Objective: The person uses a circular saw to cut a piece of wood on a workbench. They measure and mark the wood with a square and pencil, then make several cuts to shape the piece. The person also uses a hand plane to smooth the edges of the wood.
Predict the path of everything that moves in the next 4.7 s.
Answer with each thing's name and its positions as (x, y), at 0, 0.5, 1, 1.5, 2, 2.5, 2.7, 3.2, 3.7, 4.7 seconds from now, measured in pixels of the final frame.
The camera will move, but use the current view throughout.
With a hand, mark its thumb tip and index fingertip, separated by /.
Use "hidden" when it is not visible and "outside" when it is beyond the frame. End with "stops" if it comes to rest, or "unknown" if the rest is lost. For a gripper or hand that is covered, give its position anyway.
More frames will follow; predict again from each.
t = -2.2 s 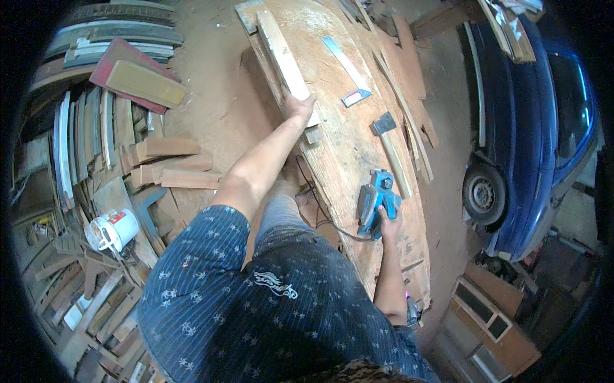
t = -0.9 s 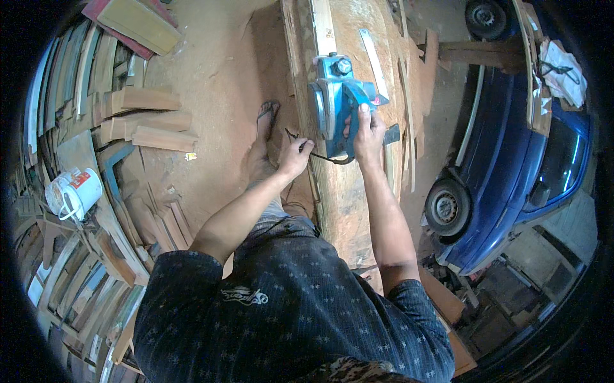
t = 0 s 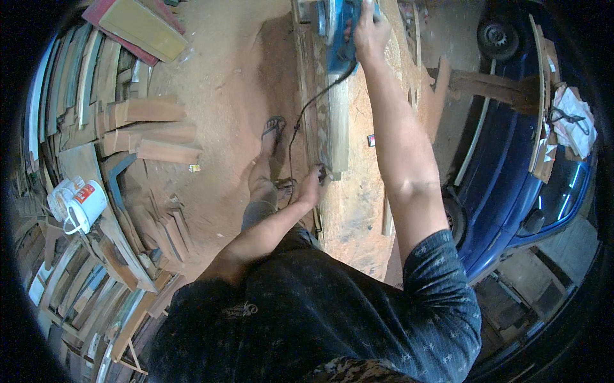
blue electric planer: (340, 31) (347, 47) (352, 120) (354, 166) (353, 228) (360, 240) stops
wooden block with tenon: (338, 110) (338, 110) (338, 110) (338, 110) (371, 150) (353, 212) (351, 193) (344, 165) (341, 168) (337, 164)
metal try square: (371, 141) (371, 141) (371, 141) (371, 141) (371, 141) (371, 141) (371, 141) (378, 117) (334, 163) (333, 166)
left hand: (330, 176)/(320, 168) (330, 176)/(323, 170) (322, 184)/(318, 181) (291, 170)/(287, 168) (346, 142)/(316, 118) (266, 179)/(265, 151) (255, 176)/(250, 146) (241, 168)/(245, 137) (247, 170)/(243, 134) (244, 170)/(242, 132)
right hand: outside/(352, 13) (374, 17)/(361, 25) (377, 108)/(363, 114) (371, 171)/(359, 174) (371, 237)/(368, 231) (378, 216)/(386, 216) (370, 145)/(380, 148) (383, 139)/(381, 142) (368, 196)/(362, 202) (362, 196)/(353, 204)

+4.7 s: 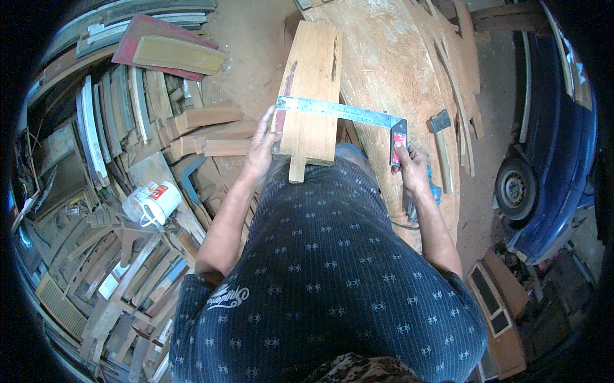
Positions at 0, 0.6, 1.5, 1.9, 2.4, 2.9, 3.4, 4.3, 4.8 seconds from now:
blue electric planer: (428, 191) (428, 191) (428, 191) (428, 191) (420, 198) (422, 195) (428, 216) (426, 223) (426, 223)
wooden block with tenon: (310, 92) (298, 92) (331, 102) (358, 124) (359, 130) (372, 117) (380, 114) (381, 194) (398, 140)
metal try square: (357, 116) (439, 114) (446, 222) (447, 216) (447, 216) (447, 216) hidden hidden hidden
left hand: (279, 133)/(274, 106) (251, 110)/(275, 101) (286, 114)/(293, 98) (349, 151)/(318, 124) (330, 127)/(339, 119) (341, 104)/(350, 99) (360, 100)/(358, 97) (319, 199)/(340, 175) (343, 129)/(331, 107)
right hand: (398, 142)/(393, 152) (451, 151)/(443, 156) (439, 236)/(430, 237) (436, 212)/(440, 213) (427, 197)/(430, 195) (420, 202)/(423, 199) (425, 225)/(433, 223) (379, 154)/(390, 131) (385, 139)/(394, 134)

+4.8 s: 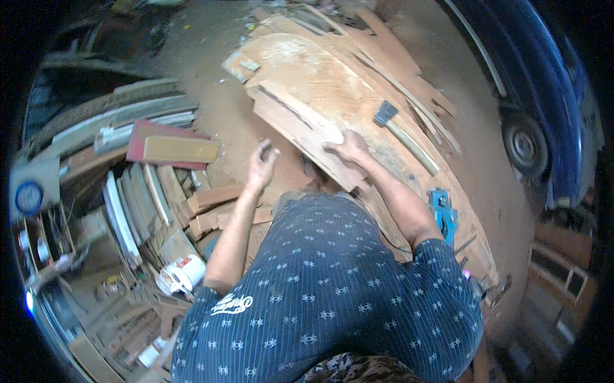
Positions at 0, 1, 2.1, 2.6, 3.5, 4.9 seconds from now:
wooden block with tenon: (307, 132) (310, 165) (352, 182) stops
metal try square: hidden (462, 244) (406, 174) (377, 184) (372, 180) (371, 181)
left hand: (275, 151)/(266, 141) (289, 179)/(288, 180) (336, 200)/(325, 181) (326, 197)/(316, 183) stops
right hand: (324, 147)/(337, 141) (455, 238)/(462, 237) (428, 183)/(434, 192) (396, 185)/(411, 189) (391, 181)/(406, 180) (391, 182)/(405, 181)

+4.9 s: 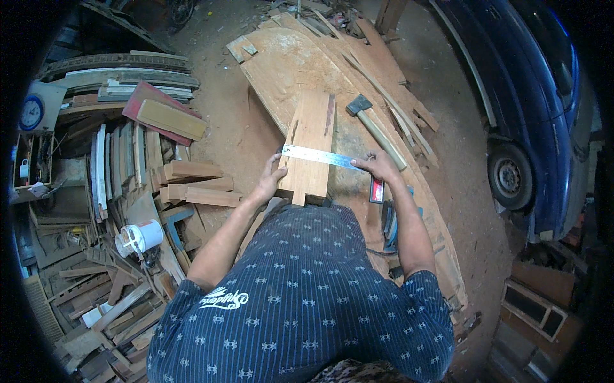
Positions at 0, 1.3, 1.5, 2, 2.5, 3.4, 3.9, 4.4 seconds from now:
wooden block with tenon: (309, 146) (279, 93) (265, 87) (284, 89) stops
metal try square: (334, 160) (370, 169) (352, 165) (376, 208) (426, 267) (425, 257) stops
teal circular saw: (431, 308) (431, 308) (431, 308) (431, 308) (431, 308) (422, 291) (425, 302) (413, 298)
wooden saw guide fence with metal rod: hidden hidden hidden (450, 302) (450, 302) (447, 292) (441, 291) (437, 281)
left hand: (285, 168)/(280, 155) (278, 111)/(274, 119) (282, 102)/(286, 113) (295, 121)/(294, 123) (416, 198)/(408, 209) (414, 291)/(412, 287) (435, 289)/(434, 277) (442, 283)/(437, 277)
right hand: (353, 164)/(368, 168) (381, 186)/(380, 194) (371, 194)/(374, 203) (370, 231)/(360, 238) (412, 275)/(406, 279) (447, 305)/(440, 310) (436, 308)/(435, 314) (429, 311)/(429, 318)

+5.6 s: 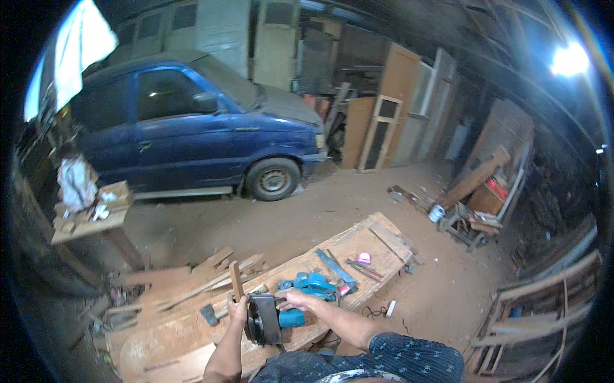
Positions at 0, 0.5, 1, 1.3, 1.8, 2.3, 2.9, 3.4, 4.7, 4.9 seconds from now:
teal circular saw: (271, 320) (272, 316) (277, 328) (280, 322) (277, 323) (276, 325) (278, 323) (277, 325) (291, 325) (290, 326)
wooden saw guide fence with metal rod: (237, 287) (236, 286) (249, 289) (258, 282) (252, 284) (251, 286) (255, 283) (250, 286) (256, 299) (220, 289)
left hand: (249, 297)/(242, 294) (245, 293)/(234, 291) (258, 299)/(252, 293) (267, 292)/(260, 286) (262, 294)/(255, 291) (261, 296)/(254, 290) (266, 294)/(251, 287) (263, 296)/(259, 297) (244, 296)/(250, 300) (210, 290)/(215, 292)
right hand: (281, 292)/(278, 295) (268, 293)/(263, 294) (282, 311)/(279, 310) (292, 301)/(290, 299) (286, 306)/(283, 307) (284, 301)/(277, 302) (287, 308)/(281, 300) (288, 296)/(287, 301) (302, 306)/(299, 302) (298, 305)/(295, 303)

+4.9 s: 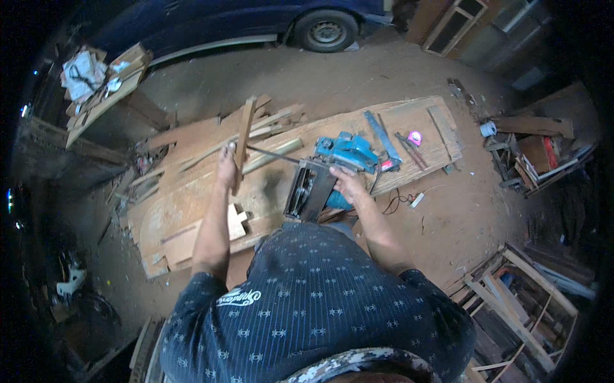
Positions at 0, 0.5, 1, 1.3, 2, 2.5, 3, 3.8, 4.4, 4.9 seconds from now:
teal circular saw: (315, 191) (298, 189) (297, 186) (306, 178) (293, 181) (294, 181) (290, 181) (283, 184) (296, 186) (291, 189)
wooden saw guide fence with metal rod: (243, 144) (254, 151) (254, 131) (221, 138) (216, 164) (220, 163) (235, 156) (253, 157) (267, 159) (257, 163)
left hand: (230, 145)/(237, 147) (255, 133)/(253, 126) (242, 117)/(243, 115) (211, 138)/(220, 134) (206, 164)/(214, 160) (210, 162)/(219, 161) (227, 155)/(236, 155) (244, 156)/(253, 153) (258, 154)/(265, 154) (254, 159)/(264, 161)
right hand: (329, 170)/(326, 166) (308, 166)/(306, 164) (307, 164)/(308, 160) (329, 151)/(324, 151) (311, 146)/(306, 150) (310, 147)/(306, 152) (302, 149)/(299, 154) (304, 146)/(294, 157) (361, 139)/(355, 143) (387, 155)/(395, 160)

